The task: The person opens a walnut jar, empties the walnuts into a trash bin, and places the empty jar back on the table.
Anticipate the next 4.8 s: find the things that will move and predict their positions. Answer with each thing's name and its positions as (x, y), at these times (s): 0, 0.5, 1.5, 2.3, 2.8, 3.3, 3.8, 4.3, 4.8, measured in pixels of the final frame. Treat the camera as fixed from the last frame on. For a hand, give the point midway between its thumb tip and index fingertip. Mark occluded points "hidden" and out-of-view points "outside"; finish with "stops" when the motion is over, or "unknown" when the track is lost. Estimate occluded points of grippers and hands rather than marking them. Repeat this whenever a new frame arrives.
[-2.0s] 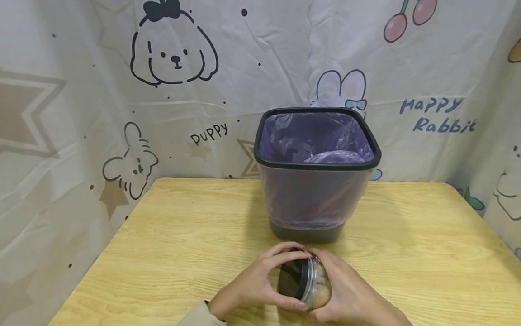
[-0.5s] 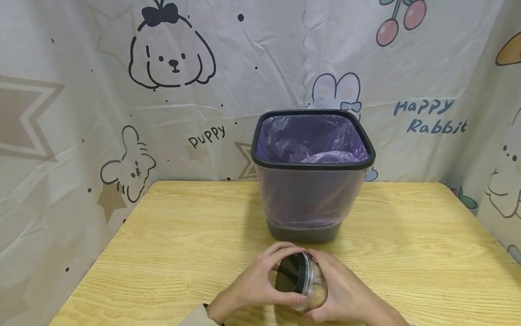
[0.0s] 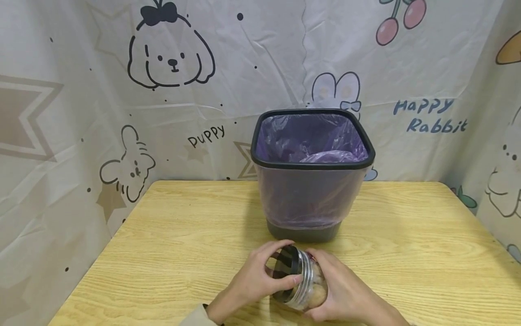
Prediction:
clear plastic jar: (308, 283) (304, 292) (318, 276) (321, 274) (322, 274) (324, 271) (333, 256) (363, 221) (401, 163)
black round jar lid: (285, 268) (283, 267) (265, 281) (254, 283) stops
bunch of walnuts: (312, 291) (301, 298) (314, 278) (317, 275) (317, 275) (319, 272) (328, 256) (357, 222) (394, 167)
left hand: (297, 256) (294, 254) (276, 279) (272, 249) (250, 171) (256, 139) (253, 140) stops
right hand: (300, 277) (296, 286) (312, 275) (316, 273) (317, 272) (319, 271) (330, 256) (354, 221) (396, 169)

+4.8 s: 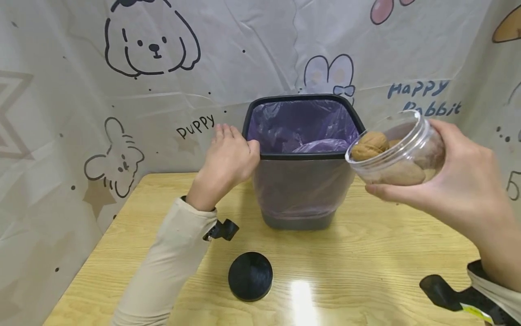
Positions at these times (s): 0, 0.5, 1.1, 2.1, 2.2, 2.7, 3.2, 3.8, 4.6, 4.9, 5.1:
clear plastic jar: (397, 152) (389, 106) (379, 97) (365, 101) (365, 101) (359, 102) (353, 104) (346, 105) stops
bunch of walnuts: (390, 157) (385, 113) (376, 106) (360, 111) (360, 111) (342, 122) (350, 120) (348, 121) hidden hidden hidden
right hand: (392, 158) (382, 115) (377, 103) (364, 106) (362, 106) (358, 108) (354, 104) (348, 103) (351, 102) stops

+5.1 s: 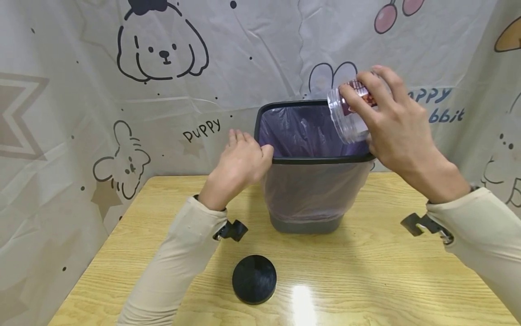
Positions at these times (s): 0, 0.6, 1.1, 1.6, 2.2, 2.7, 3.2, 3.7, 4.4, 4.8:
clear plastic jar: (352, 111) (347, 119) (345, 124) (365, 107) (402, 105) (427, 128) (433, 150) (421, 194) (375, 255) (345, 267)
right hand: (358, 108) (350, 111) (348, 123) (364, 110) (401, 110) (409, 129) (418, 149) (413, 194) (372, 249) (345, 262)

